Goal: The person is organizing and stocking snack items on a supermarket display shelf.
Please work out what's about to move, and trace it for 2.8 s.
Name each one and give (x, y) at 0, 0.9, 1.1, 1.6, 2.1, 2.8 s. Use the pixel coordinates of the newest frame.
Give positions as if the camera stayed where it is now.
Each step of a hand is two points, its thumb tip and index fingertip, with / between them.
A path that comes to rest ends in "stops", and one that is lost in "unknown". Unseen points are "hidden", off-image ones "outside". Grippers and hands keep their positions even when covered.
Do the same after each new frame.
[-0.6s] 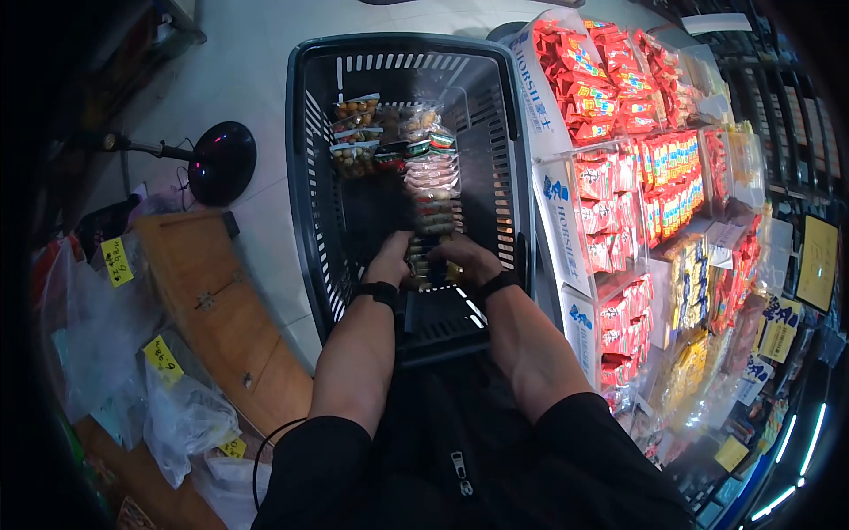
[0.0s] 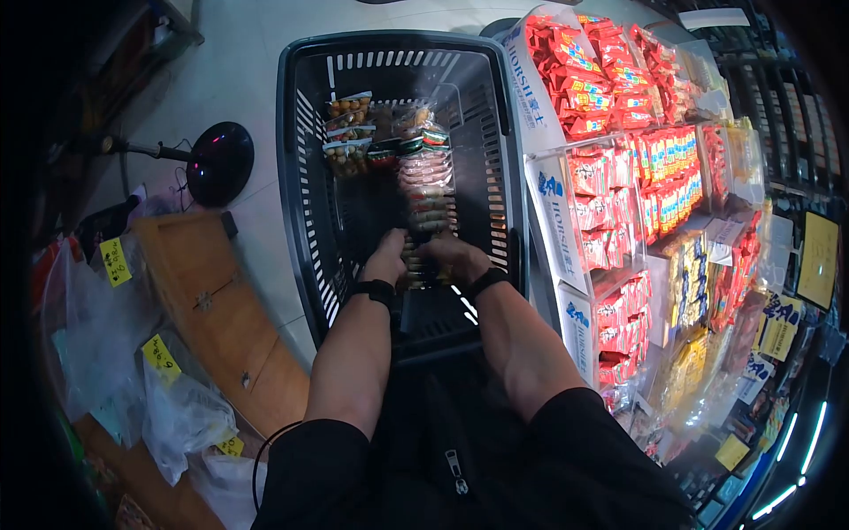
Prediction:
bunch of yellow and blue snack packets: (422, 262) (404, 262) (398, 259) (375, 204) (423, 207) (511, 264)
left hand: (404, 228)/(415, 233) (379, 233)/(387, 237) (374, 230)/(382, 236) (352, 205)/(358, 194) (311, 237)/(347, 144) (356, 283)/(449, 204)
right hand: (414, 254)/(412, 247) (395, 261)/(399, 250) (389, 260)/(395, 248) (385, 247)/(406, 177) (480, 293)/(537, 238) (547, 326)/(612, 203)

